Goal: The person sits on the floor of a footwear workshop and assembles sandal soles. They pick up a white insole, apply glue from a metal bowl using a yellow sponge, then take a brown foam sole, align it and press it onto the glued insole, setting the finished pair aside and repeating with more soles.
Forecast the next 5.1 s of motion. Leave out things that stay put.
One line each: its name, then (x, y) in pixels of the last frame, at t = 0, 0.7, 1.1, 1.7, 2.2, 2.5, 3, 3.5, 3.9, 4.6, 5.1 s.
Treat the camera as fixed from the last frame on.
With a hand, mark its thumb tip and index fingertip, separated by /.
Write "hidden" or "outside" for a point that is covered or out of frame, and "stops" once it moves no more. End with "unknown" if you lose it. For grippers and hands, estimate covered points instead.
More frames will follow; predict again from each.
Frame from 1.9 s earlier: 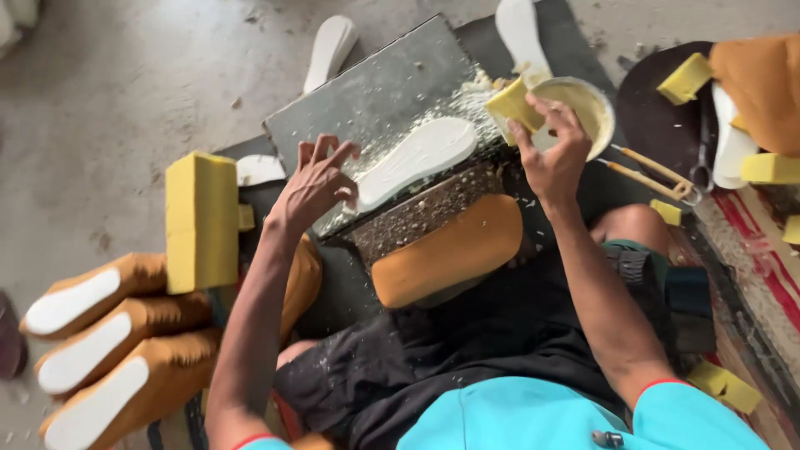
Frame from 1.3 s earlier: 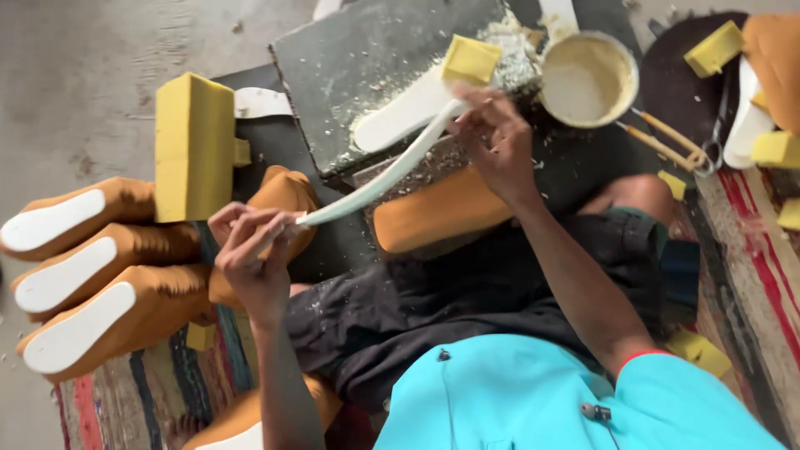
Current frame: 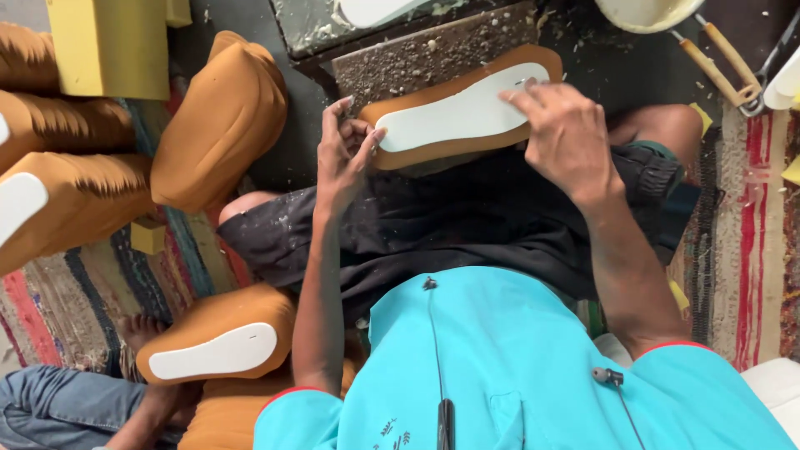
white insole: (458, 115) (466, 114) (463, 114) (476, 128) (476, 128) (476, 128) hidden hidden hidden hidden hidden
brown foam sole: (219, 127) (219, 127) (219, 127) (219, 127) (208, 135) (407, 211) (461, 114) (455, 112) (452, 91) stops
left hand: (381, 131)/(353, 101) (390, 144)/(398, 93) (408, 153)/(388, 88) (310, 104)/(296, 78) (198, 137)/(198, 113) (384, 209)/(393, 188) (362, 142)/(355, 128) (358, 138)/(348, 122) (343, 51)/(329, 29) (346, 22)/outside (350, 26)/outside
right hand: (539, 114)/(512, 93) (512, 154)/(469, 109) (512, 150)/(475, 104) (587, 116)/(582, 101) (576, 126)/(593, 119) (451, 200)/(450, 159) (535, 79)/(539, 62) (517, 94)/(531, 72) (579, 5)/(600, 6) outside outside

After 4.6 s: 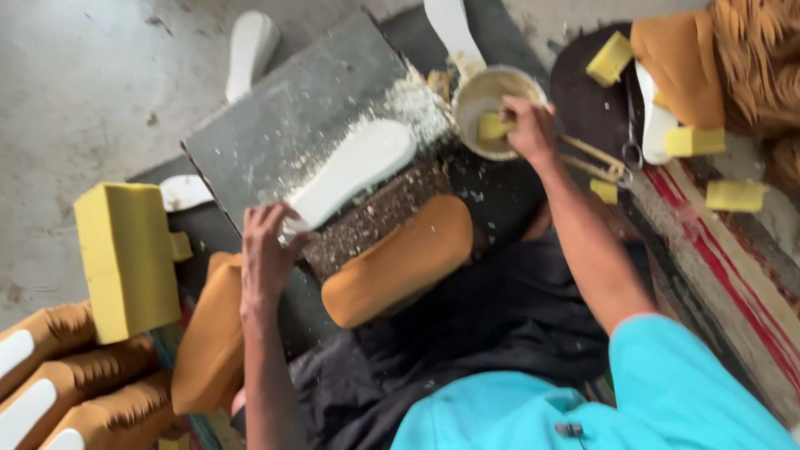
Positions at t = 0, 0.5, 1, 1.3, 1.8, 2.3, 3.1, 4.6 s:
yellow glue sponge: (495, 125) (315, 196) (316, 161) (341, 179) (376, 216) (441, 131) (396, 169) (396, 169)
white insole: (350, 172) (350, 172) (350, 172) (350, 172) (350, 172) (350, 172) (405, 288) (400, 257)
left hand: (310, 237)/(294, 214) (314, 239)/(313, 219) (311, 247)/(311, 233) (358, 137)/(360, 105) (320, 211)/(318, 179) (283, 236)/(286, 228) (335, 328)/(308, 306) (338, 293)/(323, 268)
right hand: (506, 132)/(507, 117) (345, 195)/(334, 183) (354, 164)/(347, 161) (377, 175)/(371, 152) (392, 230)/(373, 208) (451, 153)/(445, 127) (463, 252)/(471, 235) (457, 273)/(413, 250)

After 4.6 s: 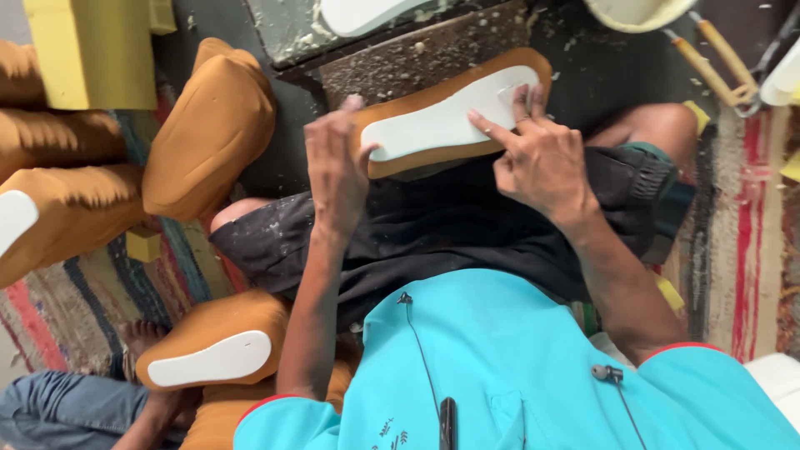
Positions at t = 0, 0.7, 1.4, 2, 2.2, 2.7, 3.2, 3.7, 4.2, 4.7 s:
white insole: (450, 121) (450, 135) (479, 134) (455, 142) (455, 142) (455, 142) hidden hidden hidden hidden
brown foam sole: (210, 132) (210, 132) (210, 132) (224, 169) (228, 173) (445, 220) (462, 144) (461, 115) (472, 128) (472, 128)
left hand: (366, 145)/(360, 105) (388, 180)/(401, 124) (406, 174)/(413, 123) (207, 142)/(195, 138) (203, 151)/(195, 145) (392, 234)/(410, 201) (368, 172)/(360, 150) (347, 147)/(335, 128) (382, 70)/(392, 54) (341, 49)/(357, 27)
right hand: (510, 159)/(469, 115) (518, 117)/(502, 104) (536, 113)/(548, 108) (599, 93)/(602, 90) (582, 106)/(616, 72) (477, 214)/(475, 182) (526, 115)/(532, 107) (596, 97)/(601, 90) (531, 8)/outside outside

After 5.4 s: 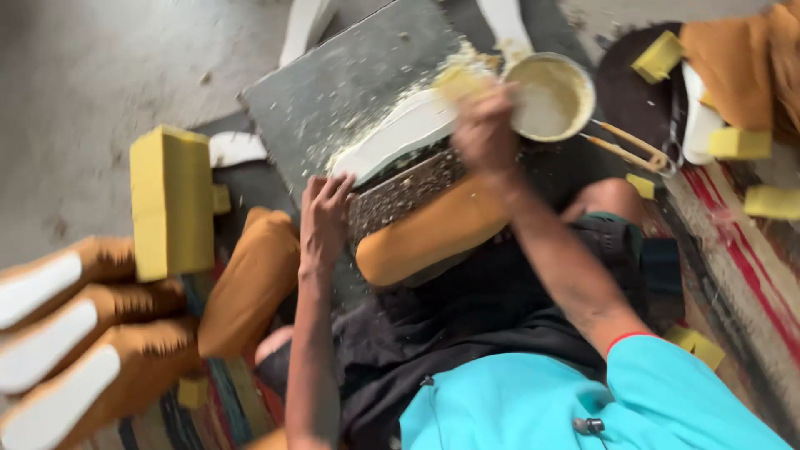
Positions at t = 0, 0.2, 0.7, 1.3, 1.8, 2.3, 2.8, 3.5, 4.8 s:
yellow glue sponge: (460, 85) (375, 134) (398, 118) (384, 148) (452, 103) (458, 128) stops
white insole: (394, 140) (394, 140) (394, 140) (394, 140) (376, 153) (403, 250) (443, 243) (445, 235) (439, 275)
brown foam sole: (249, 285) (249, 285) (249, 285) (249, 285) (249, 285) (249, 285) (249, 285) (249, 285) (268, 285)
left hand: (347, 196)/(351, 174) (347, 203)/(356, 187) (421, 77)/(440, 47) (349, 193)/(350, 174) (306, 190)/(301, 177) (329, 285)/(323, 272) (379, 272)/(351, 252) (392, 256)/(368, 240) (266, 264)/(252, 258)
right hand: (458, 116)/(457, 100) (403, 157)/(383, 142) (418, 150)/(415, 127) (412, 174)/(387, 155) (463, 121)/(470, 90) (465, 213)/(467, 191) (497, 206)/(508, 184) (509, 233)/(470, 216) (490, 311)/(486, 305)

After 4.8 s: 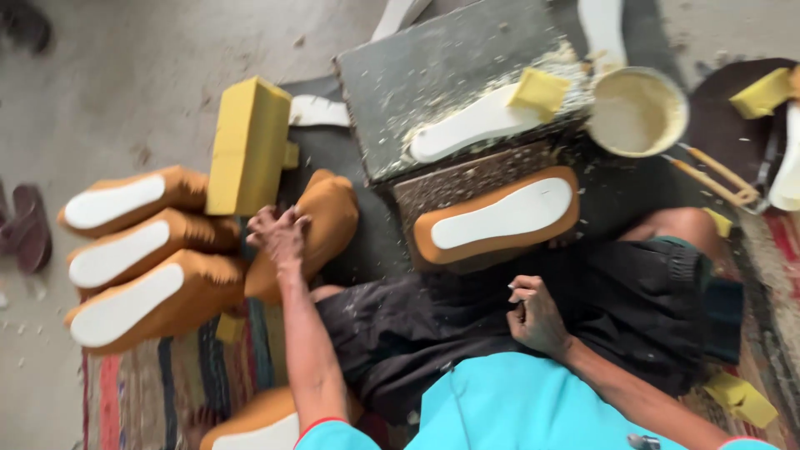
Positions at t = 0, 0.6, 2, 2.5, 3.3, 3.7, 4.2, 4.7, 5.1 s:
yellow glue sponge: (539, 93) (539, 93) (539, 93) (572, 61) (642, 102) (649, 83) (590, 66) (544, 78) (448, 156)
brown foam sole: (309, 233) (452, 272) (499, 215) stops
left hand: (308, 215)/(296, 206) (411, 283)/(421, 275) (406, 201)/(401, 195) (432, 153)/(429, 141) (432, 156)/(430, 141) (431, 162)/(436, 145) (429, 154)/(440, 142) (465, 106)/(463, 99) (493, 83)/(525, 47)
right hand: (517, 305)/(516, 297) (470, 286)/(489, 236) (592, 182)/(620, 154) (554, 92)/(561, 75) (631, 116)/(636, 109) (620, 108)/(639, 90) (557, 96)/(558, 77) (542, 92)/(549, 77) (448, 176)/(451, 162)

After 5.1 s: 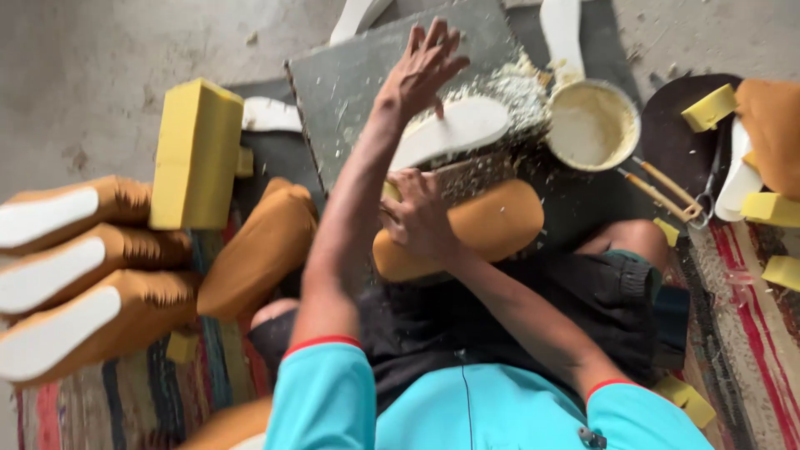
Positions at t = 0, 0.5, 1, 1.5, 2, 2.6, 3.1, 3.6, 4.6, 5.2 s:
yellow glue sponge: (391, 191) (440, 140) (470, 137) (483, 150) stops
white insole: (444, 132) (444, 132) (367, 175) (387, 238) (458, 260) (452, 258) (451, 252) (450, 241) stops
brown foam sole: (256, 251) (256, 251) (256, 251) (256, 251) (256, 251) (256, 251) (256, 251) (256, 251) (383, 274) (462, 288)
left hand: (438, 102)/(466, 66) (368, 187)/(370, 176) (277, 214)/(271, 201) (293, 296)/(287, 285) (386, 290)/(363, 266) (388, 276)/(367, 257) (387, 271)/(369, 256) (332, 261)/(323, 244) unknown
right hand: (397, 206)/(398, 191) (464, 152)/(445, 138) (471, 154)/(478, 118) (463, 199)/(464, 167) (514, 240)/(524, 223) (505, 238)/(512, 231) (495, 273)/(460, 246) (541, 238)/(530, 225) (510, 246)/(524, 227) (516, 249)/(519, 240)

